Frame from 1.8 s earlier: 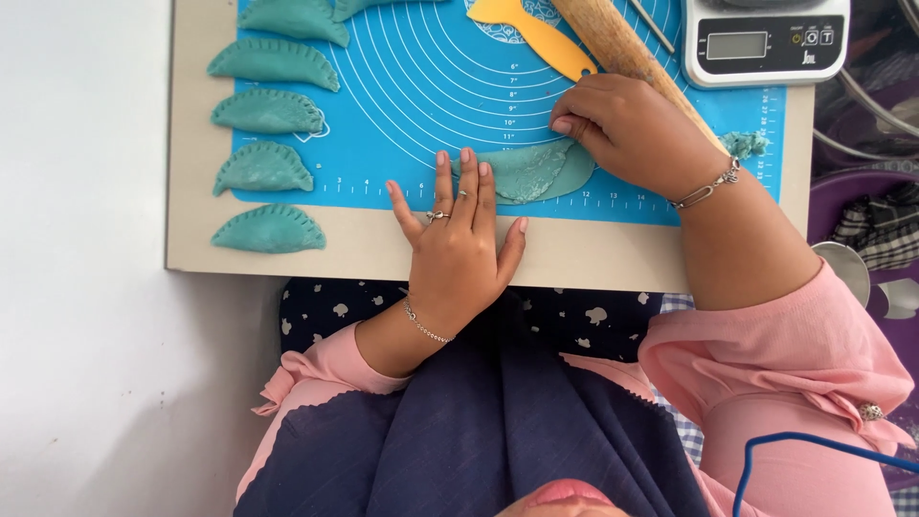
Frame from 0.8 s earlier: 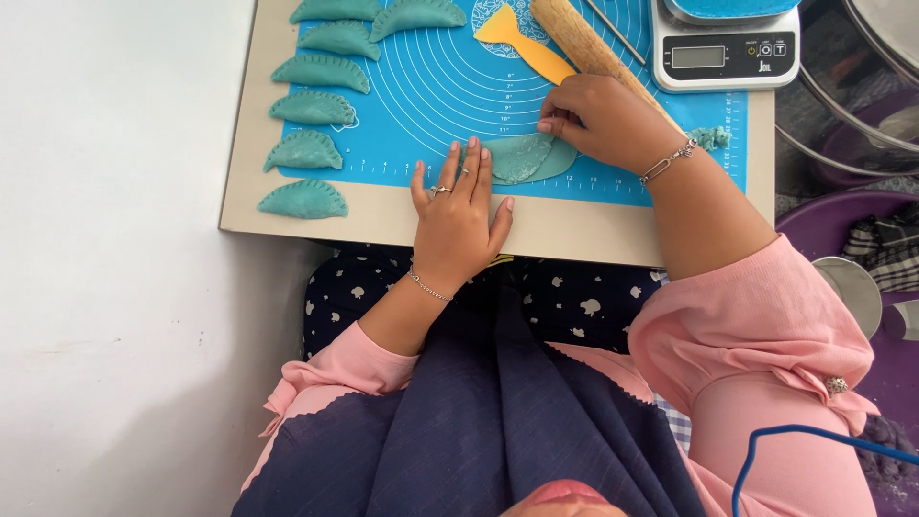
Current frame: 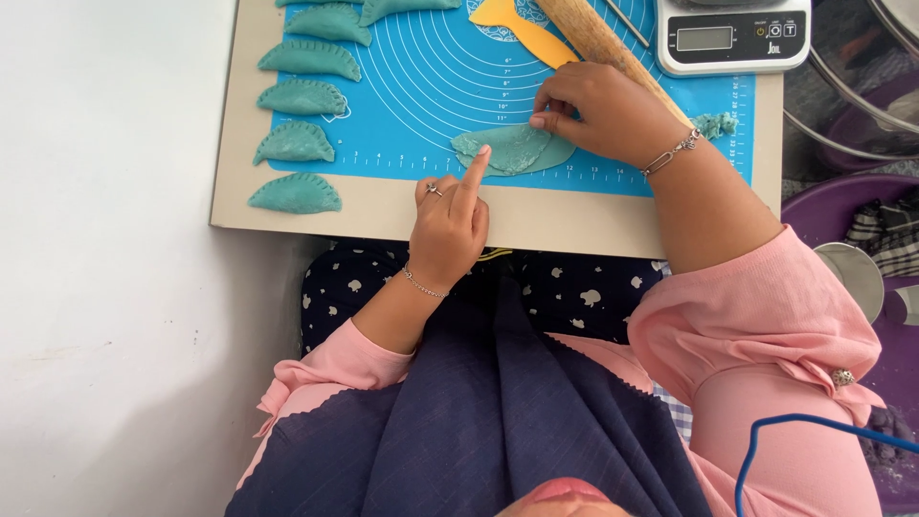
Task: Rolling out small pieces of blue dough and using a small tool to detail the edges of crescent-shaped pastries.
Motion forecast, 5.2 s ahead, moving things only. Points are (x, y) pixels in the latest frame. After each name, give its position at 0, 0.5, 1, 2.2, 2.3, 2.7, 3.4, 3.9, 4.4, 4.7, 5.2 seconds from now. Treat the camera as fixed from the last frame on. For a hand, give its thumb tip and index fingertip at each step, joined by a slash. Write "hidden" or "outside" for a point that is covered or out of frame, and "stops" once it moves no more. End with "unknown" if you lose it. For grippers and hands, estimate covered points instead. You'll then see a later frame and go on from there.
yellow plastic dough scraper: (527, 32) (527, 32) (527, 32) (527, 32) (527, 32) (527, 32) (525, 41) (529, 49) (610, 26) (607, 45) (579, 78)
left hand: (467, 189)/(485, 153) (466, 193)/(495, 167) (533, 212)/(517, 156) (545, 200)/(525, 141) (549, 204)/(531, 145) (550, 201)/(527, 140) (527, 204)/(516, 176) (536, 214)/(518, 156) stops
right hand: (533, 122)/(539, 117) (517, 156)/(520, 108) (518, 173)/(518, 105) (535, 135)/(541, 115) (540, 123)/(543, 109) (531, 74)/(531, 42) (553, 61)/(543, 20) (546, 56)/(552, 49) (615, 32)/(622, 28) (604, 58)/(602, 34) (567, 88)/(578, 65)

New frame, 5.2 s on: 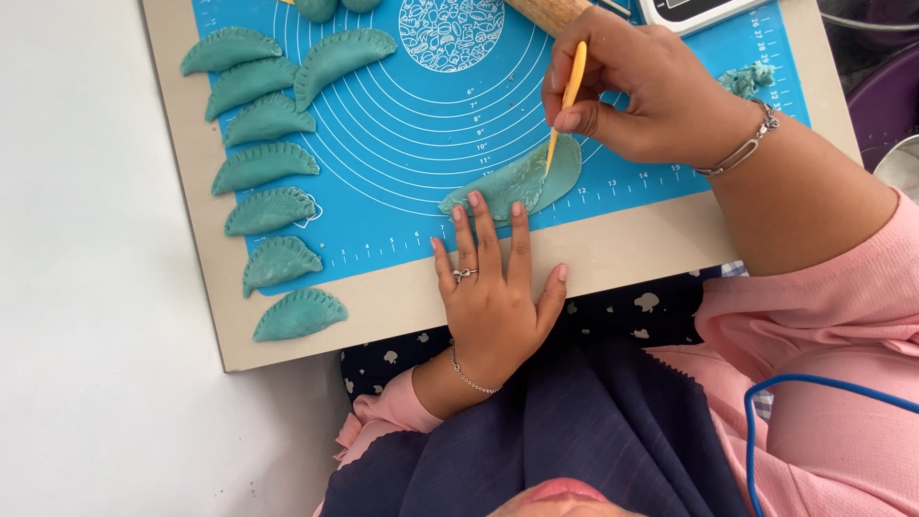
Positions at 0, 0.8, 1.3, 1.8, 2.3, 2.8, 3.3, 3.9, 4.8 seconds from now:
yellow plastic dough scraper: (566, 103) (563, 106) (562, 108) (562, 112) (562, 115) (565, 118) (566, 129) (564, 132) (560, 137)
right hand: (552, 113)/(558, 84) (550, 114)/(557, 86) (548, 118)/(557, 91) (546, 128)/(554, 99) (547, 131)/(556, 103) (552, 133)/(561, 105) (556, 141)/(561, 116) (551, 145)/(558, 118) (551, 149)/(565, 123)

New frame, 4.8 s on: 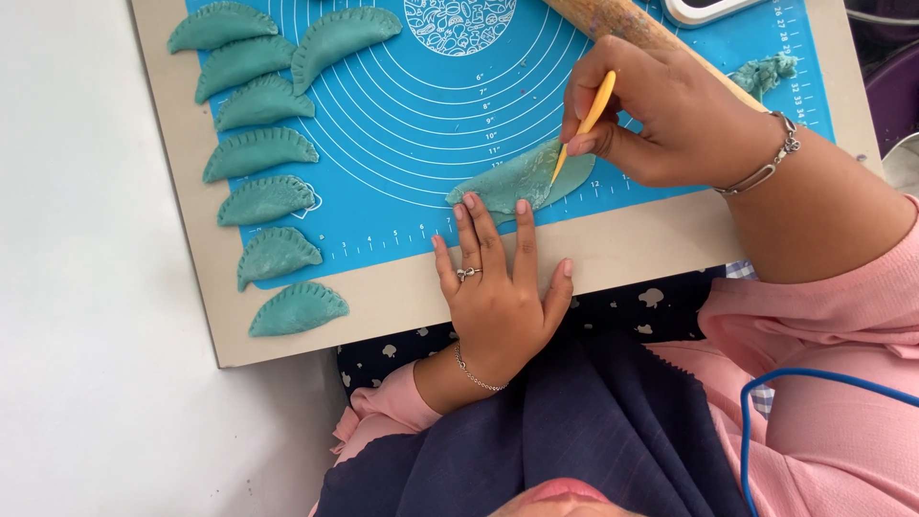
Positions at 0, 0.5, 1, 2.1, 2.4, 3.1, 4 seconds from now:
yellow plastic dough scraper: (583, 128) (575, 150) (569, 169) (554, 180) (575, 188) (609, 131) (579, 144)
right hand: (565, 139)/(582, 112) (559, 165)/(569, 138) (555, 184)/(561, 156) (548, 196)/(550, 178) (571, 186)/(569, 181) (594, 148)/(605, 126) (571, 154)/(575, 142)

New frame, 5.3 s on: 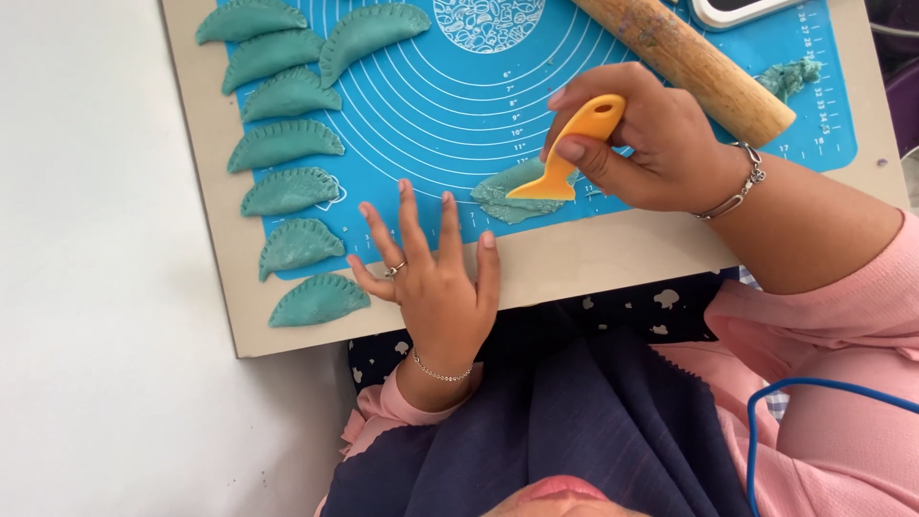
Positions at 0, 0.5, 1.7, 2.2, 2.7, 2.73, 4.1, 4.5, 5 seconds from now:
yellow plastic dough scraper: (566, 152) (510, 158) (502, 161) (497, 164) (502, 153) (503, 152) (487, 167) (482, 174) (489, 165)
right hand: (565, 153)/(563, 108) (504, 147)/(510, 112) (491, 150)/(492, 113) (480, 157)/(475, 122) (488, 148)/(487, 110) (488, 146)/(488, 107) (473, 162)/(468, 133) (468, 172)/(462, 151) (473, 171)/(464, 142)

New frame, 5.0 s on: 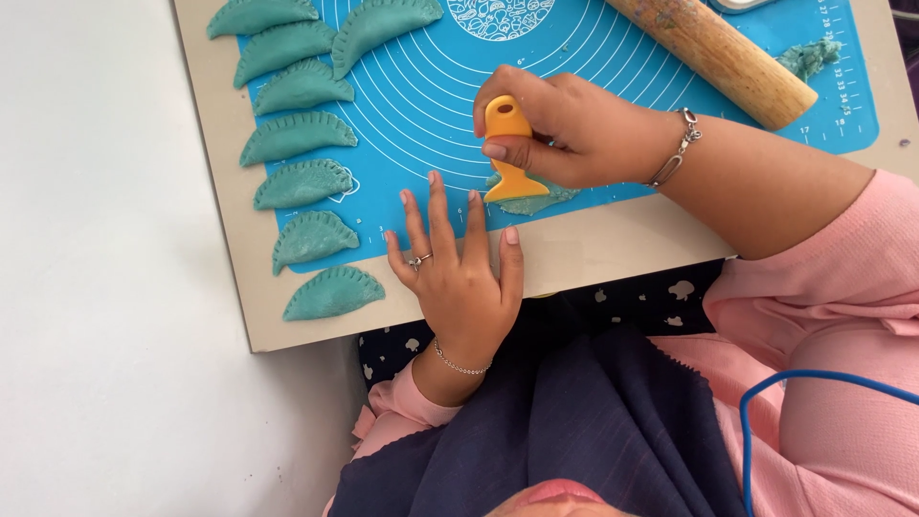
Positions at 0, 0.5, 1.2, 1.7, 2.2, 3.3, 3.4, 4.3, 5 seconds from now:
yellow plastic dough scraper: (508, 151) (533, 173) (575, 146) (561, 162) (569, 167) (595, 141) (592, 143) (603, 139) (611, 122)
folded blue dough pastry: (534, 184) (535, 178) (536, 172) (534, 176) (532, 176) (543, 172) (544, 172) (551, 170) (550, 167)
small blue dough scrap: hidden (550, 223) (573, 212) stops
left hand: (509, 231)/(479, 197) (519, 234)/(494, 188) (529, 239)/(495, 185) (531, 239)/(505, 182) (535, 241)/(507, 182) (536, 240)/(510, 185) (536, 241)/(510, 184) (536, 240)/(510, 189) (578, 277)/(572, 238)
right hand: (492, 156)/(483, 128) (520, 178)/(503, 153) (560, 145)/(551, 113) (552, 166)/(536, 144) (566, 174)/(548, 166) (589, 145)/(572, 133) (587, 150)/(568, 137) (584, 136)/(576, 128) (599, 127)/(591, 124)

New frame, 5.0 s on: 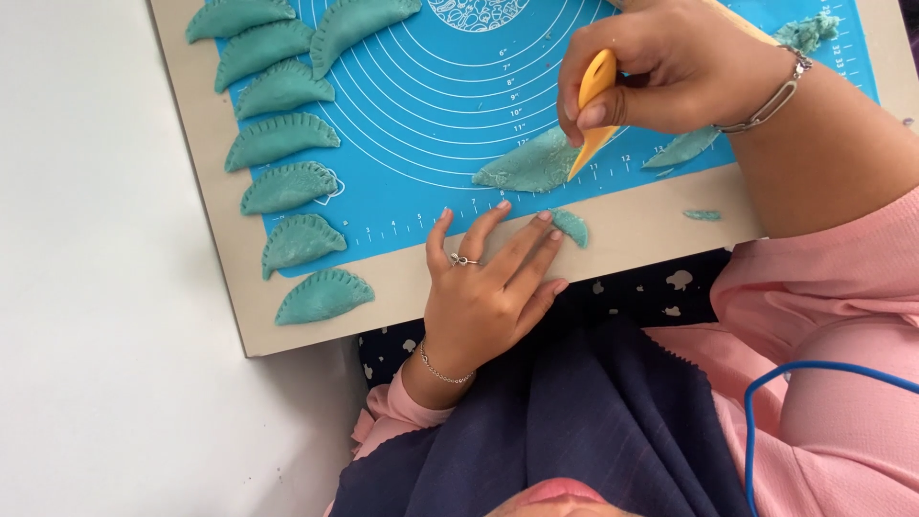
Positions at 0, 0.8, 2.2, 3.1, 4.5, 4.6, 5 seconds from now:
yellow plastic dough scraper: (595, 115) (547, 28) (559, 61) stops
long blue dough scrap: (684, 148) (684, 148) (658, 137) (645, 155) hidden hidden hidden
small blue dough scrap: (570, 225) (570, 225) (635, 169) hidden hidden hidden hidden
left hand: (567, 275)/(559, 235) (577, 279)/(568, 225) (642, 173)/(620, 182) (660, 203)/(622, 135) (501, 206)/(503, 180) (483, 200)/(480, 173) (490, 205)/(478, 159)
right hand: (581, 121)/(572, 117) (570, 35)/(546, 36) (707, 126)/(694, 112) (682, 154)/(654, 146) (727, 143)/(704, 117) (723, 145)/(700, 114) (718, 151)/(681, 122)

